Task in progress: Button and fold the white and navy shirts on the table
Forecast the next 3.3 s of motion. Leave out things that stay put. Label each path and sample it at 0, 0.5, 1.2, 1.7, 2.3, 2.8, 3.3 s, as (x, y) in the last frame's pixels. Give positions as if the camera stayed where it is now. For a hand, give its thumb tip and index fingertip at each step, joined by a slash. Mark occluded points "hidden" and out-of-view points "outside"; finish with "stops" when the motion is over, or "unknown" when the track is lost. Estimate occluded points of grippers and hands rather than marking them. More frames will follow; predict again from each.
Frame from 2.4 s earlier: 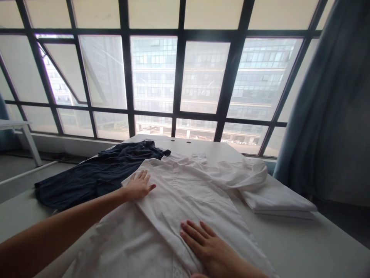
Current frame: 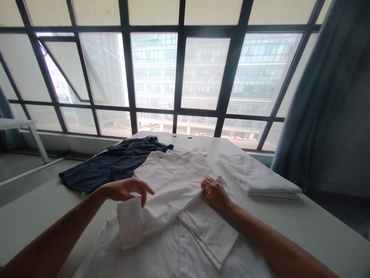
white long-sleeved shirt: (175, 208) (174, 208) (173, 203) (175, 198) (178, 194) (178, 191) (179, 182)
left hand: (140, 200)/(155, 195) (139, 202)/(147, 195) (164, 245)/(182, 213) (166, 221)/(178, 204) (155, 153)/(154, 150) (157, 141)/(155, 140) unknown
right hand: (207, 190)/(203, 189) (208, 192)/(203, 195) (192, 172)/(193, 166) (197, 159)/(200, 158) (200, 155)/(201, 155) (205, 145)/(205, 146) (198, 144)/(205, 138)

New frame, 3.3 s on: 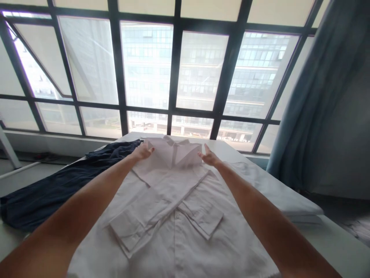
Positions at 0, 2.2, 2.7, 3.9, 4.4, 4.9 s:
white long-sleeved shirt: (175, 201) (195, 224) (194, 226) (179, 221) (174, 218) (156, 222)
right hand: (198, 152)/(205, 144) (234, 221)/(229, 207) (232, 218)/(227, 208) (243, 235)/(231, 224) (250, 226)/(237, 215) (191, 251)/(180, 218)

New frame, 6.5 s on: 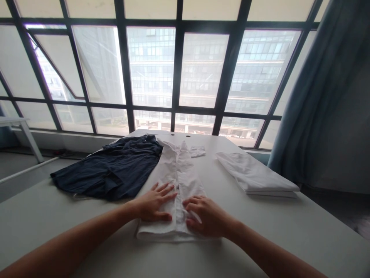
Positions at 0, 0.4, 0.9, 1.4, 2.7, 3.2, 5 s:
white long-sleeved shirt: (176, 189) (177, 190) (177, 191) (177, 194) (182, 190) (180, 192) (181, 196)
right hand: (186, 223)/(183, 215) (188, 219)/(187, 223) (184, 221)/(186, 229) (181, 226)/(174, 202) (178, 239)/(175, 197) (177, 230)/(172, 208) (168, 213)/(170, 192)

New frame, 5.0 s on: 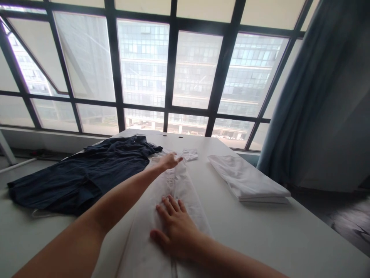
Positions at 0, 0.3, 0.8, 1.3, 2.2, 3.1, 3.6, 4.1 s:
white long-sleeved shirt: (169, 207) (175, 204) (174, 202) (176, 198) (172, 203) (173, 199) (173, 196) (174, 195)
left hand: (183, 159)/(178, 153) (187, 162)/(184, 158) (182, 155)/(181, 155) (189, 160)/(189, 158) (169, 165)/(168, 160) (158, 169)/(156, 165) (164, 159)/(166, 159) (164, 161)/(164, 160)
right hand: (150, 233)/(156, 204) (150, 234)/(157, 205) (151, 233)/(157, 203) (150, 233)/(157, 203) (151, 231)/(156, 205) (193, 166)/(190, 167) (187, 156)/(188, 160) (186, 159)/(185, 158)

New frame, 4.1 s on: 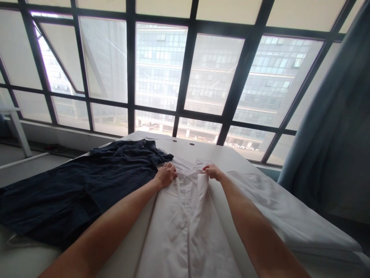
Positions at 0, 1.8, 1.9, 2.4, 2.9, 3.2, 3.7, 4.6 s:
white long-sleeved shirt: (186, 220) (187, 225) (186, 226) (187, 228) (187, 241) (183, 236) (185, 251) (198, 218)
left hand: (176, 174)/(175, 172) (204, 195)/(200, 184) (203, 196)/(199, 184) (198, 192)/(197, 182) (183, 204)/(177, 188) (179, 196)/(175, 183) (158, 235)/(173, 231) (166, 213)/(164, 221)
right hand: (201, 174)/(201, 172) (199, 177)/(204, 179) (201, 174)/(203, 175) (195, 183)/(198, 176) (193, 207)/(195, 194) (188, 198)/(192, 187) (219, 224)/(208, 213) (236, 229)/(228, 246)

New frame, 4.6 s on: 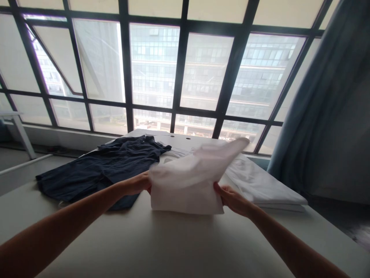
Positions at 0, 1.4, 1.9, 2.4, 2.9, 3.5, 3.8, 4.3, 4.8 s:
white long-sleeved shirt: (188, 181) (184, 189) (182, 191) (181, 190) (179, 199) (186, 236) (185, 237) (185, 242) (186, 245)
left hand: (167, 177)/(165, 185) (164, 197)/(160, 189) (160, 206)/(158, 201) (181, 224)/(188, 203) (182, 263)/(193, 230) (161, 189)/(157, 178) (158, 183)/(156, 182) (161, 210)/(164, 205) (157, 202)/(160, 203)
right hand: (211, 185)/(209, 200) (211, 197)/(211, 188) (208, 203)/(208, 197) (192, 201)/(188, 190) (205, 201)/(200, 190) (206, 197)/(210, 199) (204, 194)/(208, 193) (214, 208)/(206, 194) (215, 206)/(212, 203)

